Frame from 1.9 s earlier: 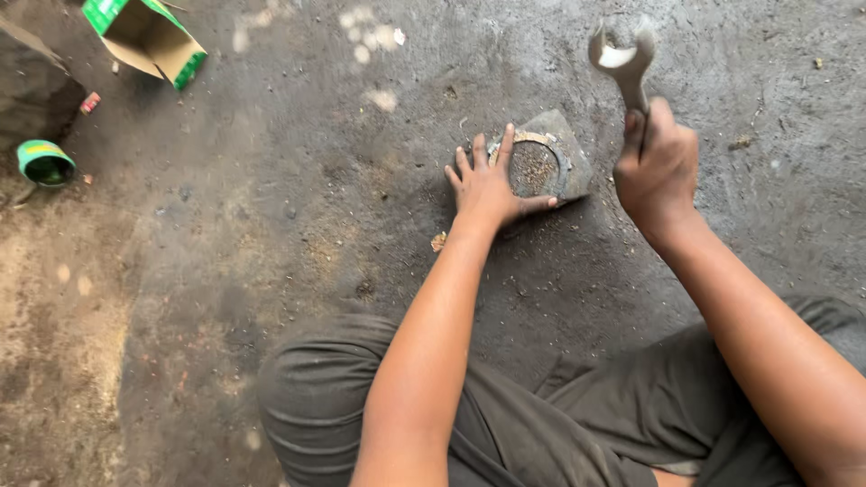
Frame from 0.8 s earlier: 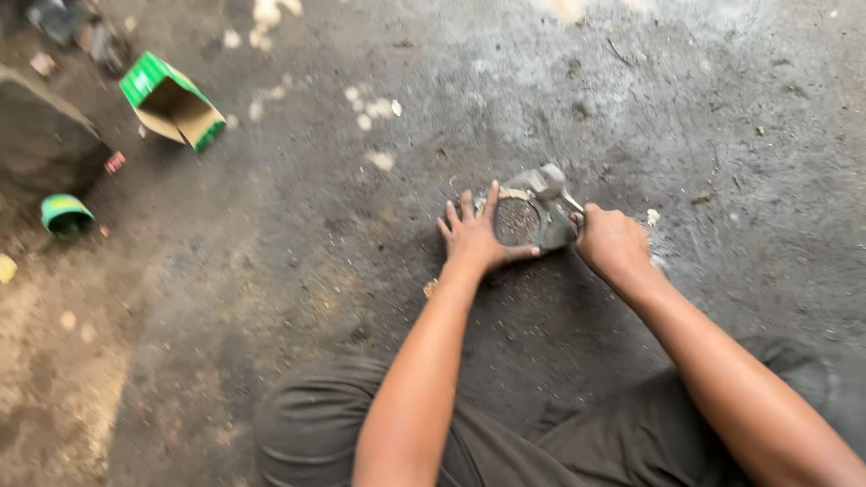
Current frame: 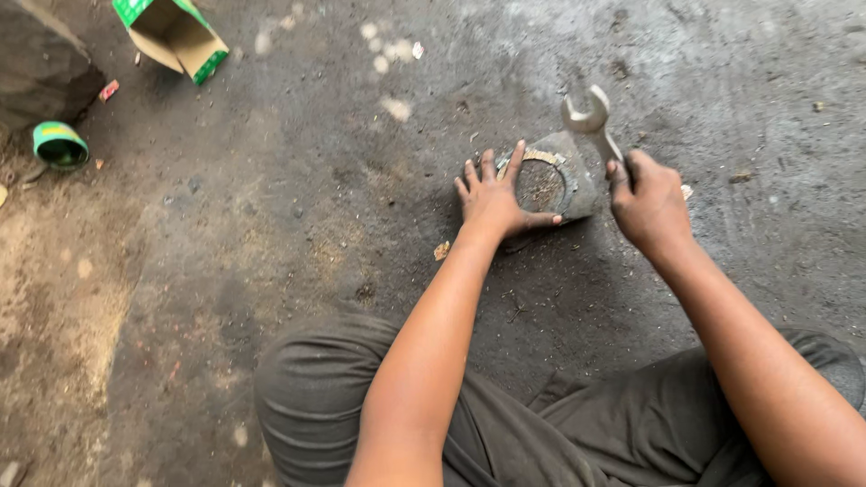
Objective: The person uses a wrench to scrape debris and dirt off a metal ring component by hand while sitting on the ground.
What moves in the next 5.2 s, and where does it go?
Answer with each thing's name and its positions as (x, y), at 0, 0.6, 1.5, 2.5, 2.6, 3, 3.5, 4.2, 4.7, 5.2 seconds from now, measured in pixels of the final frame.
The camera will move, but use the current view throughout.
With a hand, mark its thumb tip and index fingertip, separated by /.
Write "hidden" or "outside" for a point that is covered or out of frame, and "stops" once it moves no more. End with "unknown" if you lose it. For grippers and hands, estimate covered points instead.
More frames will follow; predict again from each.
silver open-ended wrench: (613, 153) (654, 155) (614, 175) (607, 182) (617, 163) (625, 145) (614, 183) (603, 183) (647, 135) (614, 185)
right hand: (614, 165)/(620, 178) (653, 161)/(640, 148) (610, 192)/(602, 190) (608, 187)/(624, 201) (617, 174)/(633, 192) (625, 171)/(637, 186) (625, 184)/(637, 199) (614, 185)/(625, 190) (638, 167)/(641, 175) (618, 194)/(629, 201)

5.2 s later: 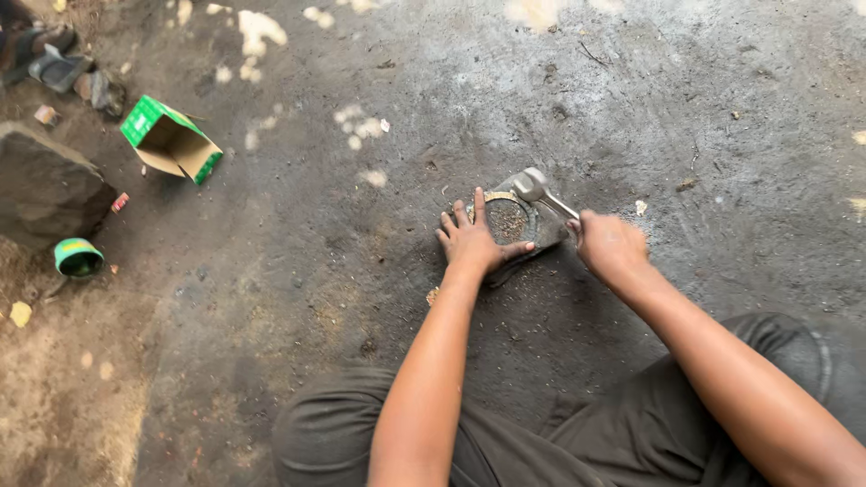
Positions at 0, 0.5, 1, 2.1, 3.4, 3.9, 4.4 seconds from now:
silver open-ended wrench: (570, 214) (579, 178) (567, 216) (572, 213) (570, 180) (564, 203) (580, 163)
left hand: (533, 250)/(473, 188) (535, 247)/(473, 185) (532, 248)/(472, 184) (542, 252)/(480, 181) (532, 251)/(486, 181) stops
right hand: (575, 221)/(586, 226) (579, 207)/(587, 211) (573, 220)/(589, 225) (579, 235)/(580, 232) (572, 199)/(582, 211) (568, 210)/(575, 217) (579, 189)/(574, 189)

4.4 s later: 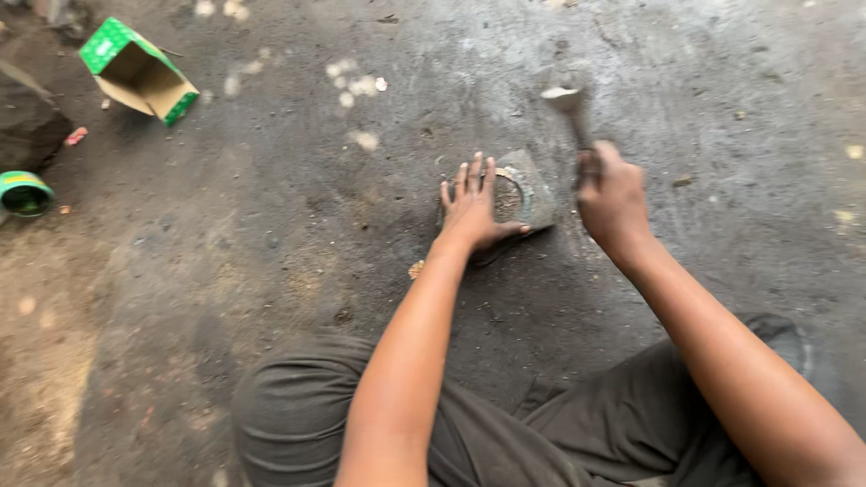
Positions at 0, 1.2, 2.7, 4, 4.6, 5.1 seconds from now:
silver open-ended wrench: (586, 146) (560, 203) (554, 214) (581, 169) (560, 171) (559, 193)
right hand: (582, 172)/(576, 173) (574, 204)/(581, 204) (558, 218)/(572, 224) (574, 187)/(577, 194) (564, 206)/(570, 207) (568, 198)/(574, 204)

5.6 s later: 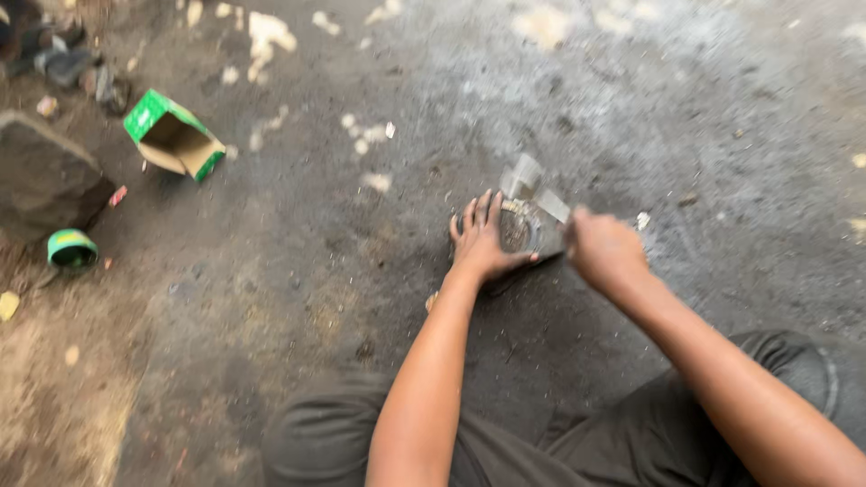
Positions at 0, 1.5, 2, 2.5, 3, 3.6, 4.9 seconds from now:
silver open-ended wrench: (562, 212) (563, 231) (578, 193) (559, 240) (563, 207) (567, 223) (560, 224)

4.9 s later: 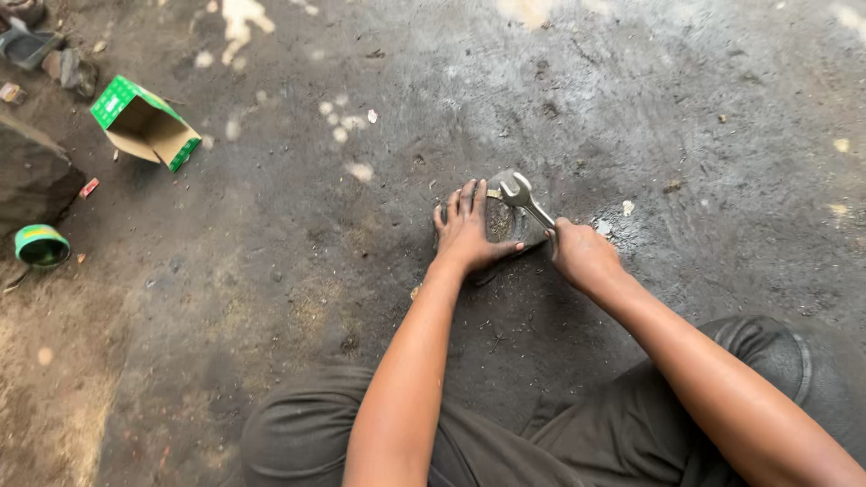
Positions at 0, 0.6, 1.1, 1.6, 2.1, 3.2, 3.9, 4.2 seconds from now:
silver open-ended wrench: (547, 221) (547, 209) (547, 212) (562, 189) (576, 173) (554, 188) (548, 190) (551, 179)
right hand: (556, 232)/(567, 234) (551, 216)/(564, 225) (554, 223)/(566, 226) (563, 195)/(572, 210) (575, 187)/(581, 205) (554, 210)/(566, 217) (547, 208)/(554, 209) (554, 204)/(558, 207)

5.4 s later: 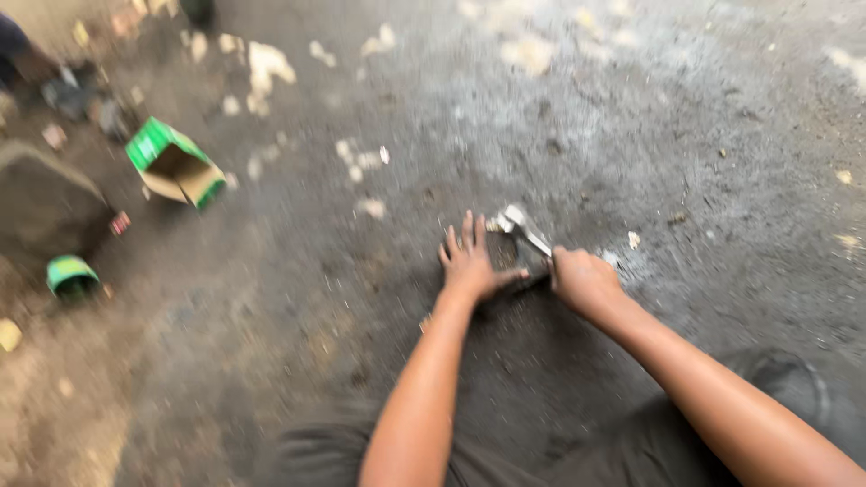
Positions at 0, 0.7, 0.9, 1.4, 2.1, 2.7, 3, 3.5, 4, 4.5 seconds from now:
silver open-ended wrench: (545, 249) (558, 258) (565, 258) (555, 254) (558, 249) (566, 218) (555, 208) (552, 250) (551, 236) (567, 214)
right hand: (546, 256)/(558, 258) (567, 272)/(574, 268) (568, 267)/(579, 268) (551, 252)/(566, 261) (562, 256)/(569, 254) (564, 234)/(574, 241) (562, 229)/(575, 234) (565, 265)/(569, 261) (554, 250)/(568, 258) (559, 231)/(571, 236)

